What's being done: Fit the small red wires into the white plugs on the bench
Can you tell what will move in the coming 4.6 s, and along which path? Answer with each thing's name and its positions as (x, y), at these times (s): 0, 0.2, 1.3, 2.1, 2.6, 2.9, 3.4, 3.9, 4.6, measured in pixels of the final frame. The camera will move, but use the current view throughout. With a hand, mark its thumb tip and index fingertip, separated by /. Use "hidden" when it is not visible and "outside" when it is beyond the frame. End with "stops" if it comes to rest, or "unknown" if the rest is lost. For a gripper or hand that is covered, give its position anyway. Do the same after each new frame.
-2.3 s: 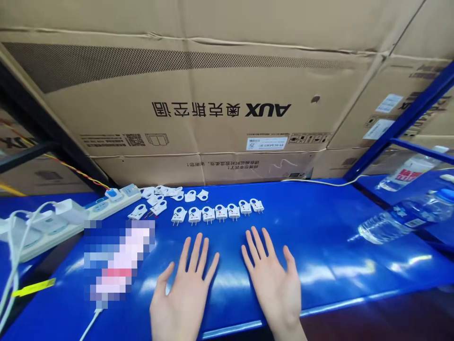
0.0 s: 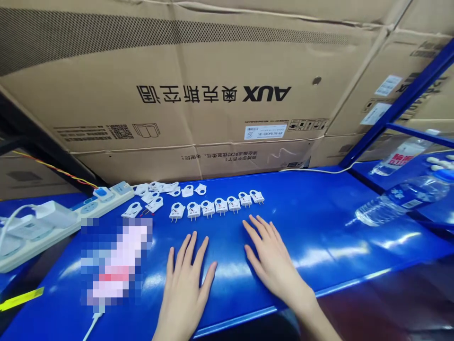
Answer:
white plug with ring handle: (257, 197) (257, 197) (245, 194) (232, 218) (230, 220) (230, 221) (255, 194) stops
white plug with ring handle: (245, 200) (245, 200) (245, 200) (245, 200) (245, 200) (245, 200) (245, 200) (244, 198) (238, 209)
left hand: (212, 264)/(209, 237) (212, 262)/(208, 237) (232, 236)/(233, 232) (227, 222)/(225, 226) (226, 226)/(225, 225) (226, 225)/(226, 226) (226, 232)/(228, 235) (226, 234)/(230, 236) (227, 227)/(226, 223)
right hand: (248, 243)/(242, 220) (265, 214)/(256, 196) (255, 203)/(249, 199) (241, 224)/(235, 222) (239, 227)/(233, 225) (238, 229)/(232, 226) (261, 197)/(257, 195) (252, 207)/(247, 199) (246, 216)/(240, 214)

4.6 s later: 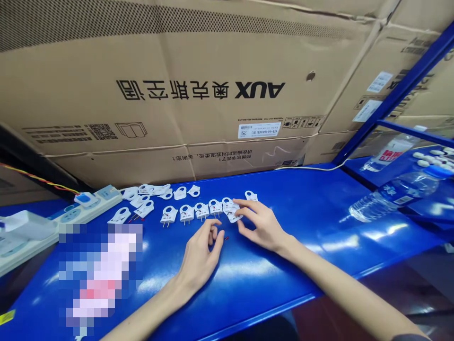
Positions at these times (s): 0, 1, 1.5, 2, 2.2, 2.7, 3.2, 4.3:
white plug with ring handle: (233, 211) (231, 213) (242, 200) stops
white plug with ring handle: (227, 204) (227, 204) (227, 204) (227, 204) (227, 204) (227, 215) (225, 221) (224, 223)
left hand: (221, 231)/(221, 226) (223, 234)/(226, 240) (223, 235)/(224, 241) (221, 233)/(222, 239) (220, 232)/(221, 235) (219, 230)/(219, 225) (220, 230)/(221, 233) (219, 229)/(220, 234)
right hand: (241, 219)/(235, 217) (237, 220)/(234, 218) (247, 206)/(245, 204) (243, 206)/(240, 200) (235, 217)/(230, 206) (238, 219)/(232, 217) (237, 224)/(230, 224) (236, 226)/(229, 225)

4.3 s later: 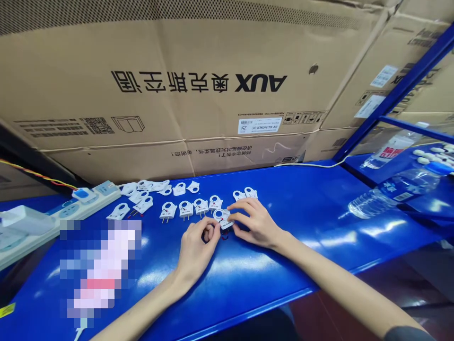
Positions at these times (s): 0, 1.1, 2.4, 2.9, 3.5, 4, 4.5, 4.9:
white plug with ring handle: (223, 219) (228, 200) hidden hidden hidden (228, 200) stops
white plug with ring handle: (201, 206) (201, 206) (201, 206) (201, 206) (203, 206) (216, 210) (214, 213) (213, 214)
left hand: (218, 225)/(219, 229) (219, 230)/(218, 240) (219, 225)/(219, 229) (220, 235)/(222, 240) (214, 225)/(214, 231) (212, 218)/(213, 218) (213, 219)/(213, 226) (211, 217)/(210, 219)
right hand: (235, 222)/(228, 221) (225, 213)/(219, 204) (226, 209)/(222, 207) (218, 210)/(214, 204) (214, 210)/(209, 209) (227, 212)/(221, 212) (225, 215)/(220, 214) (223, 216)/(218, 216)

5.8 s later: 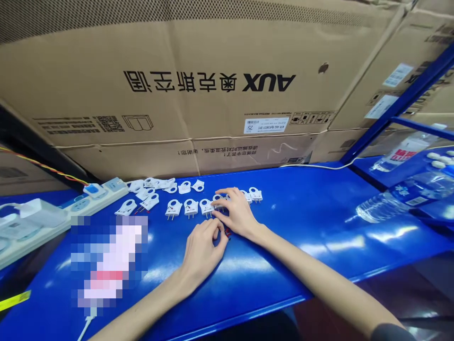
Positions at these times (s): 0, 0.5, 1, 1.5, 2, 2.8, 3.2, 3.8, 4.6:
white plug with ring handle: (191, 207) (191, 207) (191, 207) (191, 207) (198, 199) (222, 217) (222, 213) (226, 198) (193, 205)
left hand: (221, 232)/(221, 237) (220, 229)/(220, 239) (220, 230)/(220, 240) (220, 230)/(220, 242) (218, 225)/(219, 234) (221, 221)/(220, 223) (220, 222)/(220, 225) (222, 232)/(222, 237) (234, 261)/(239, 270)
right hand: (214, 210)/(212, 205) (201, 208)/(200, 204) (192, 218)/(194, 209) (195, 204)/(196, 199) (205, 206)/(203, 202) (231, 223)/(227, 222) (230, 219)/(227, 217) (231, 206)/(229, 202) (195, 209)/(196, 206)

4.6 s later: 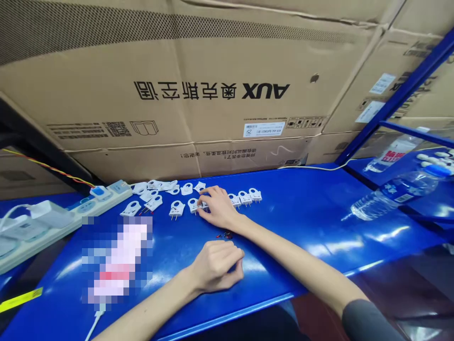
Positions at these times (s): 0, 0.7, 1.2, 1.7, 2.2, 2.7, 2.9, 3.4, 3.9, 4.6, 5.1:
white plug with ring handle: (177, 208) (176, 209) (212, 211) (227, 219) (227, 219) (225, 198) (204, 199) (181, 207) stops
left hand: (237, 256)/(241, 265) (234, 255)/(241, 263) (222, 228)/(222, 234) (225, 221)/(223, 221) (224, 221)/(224, 223) (223, 224)/(224, 227) (219, 227)/(220, 229) (204, 246)/(199, 237) (207, 256)/(205, 236) (217, 239)/(214, 229) (217, 258)/(212, 234)
right hand: (198, 209)/(199, 206) (177, 217)/(179, 212) (222, 212)/(217, 210) (237, 220)/(232, 218) (237, 220)/(232, 219) (233, 203)/(229, 200) (212, 203)/(210, 201) (195, 212)/(192, 200) (236, 249)/(238, 231) (240, 239)/(235, 225) (237, 252)/(238, 227)

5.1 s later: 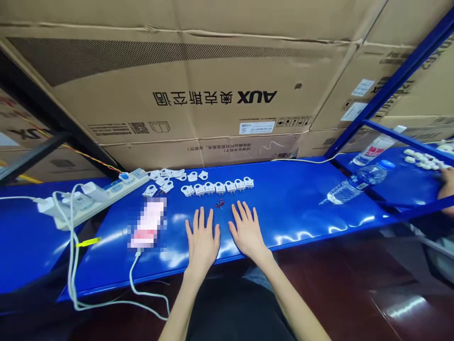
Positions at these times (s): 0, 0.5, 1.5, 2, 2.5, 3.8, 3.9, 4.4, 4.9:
white plug with ring handle: (248, 183) (248, 183) (248, 183) (248, 183) (248, 183) (241, 206) (236, 207) (230, 209) (231, 210)
left hand: (216, 224)/(212, 209) (215, 224)/(212, 209) (184, 209)/(195, 198) (214, 217)/(208, 200) (217, 221)/(213, 207) (222, 206)/(224, 203) (223, 205)/(225, 202) (224, 200)/(224, 197) (222, 200)/(222, 196)
right hand: (230, 220)/(231, 204) (230, 221)/(231, 204) (262, 201)/(245, 192) (229, 214)/(229, 197) (243, 207)/(241, 194) (242, 218)/(241, 210) (240, 216)/(237, 212) (233, 213)/(226, 203) (234, 215)/(225, 204)

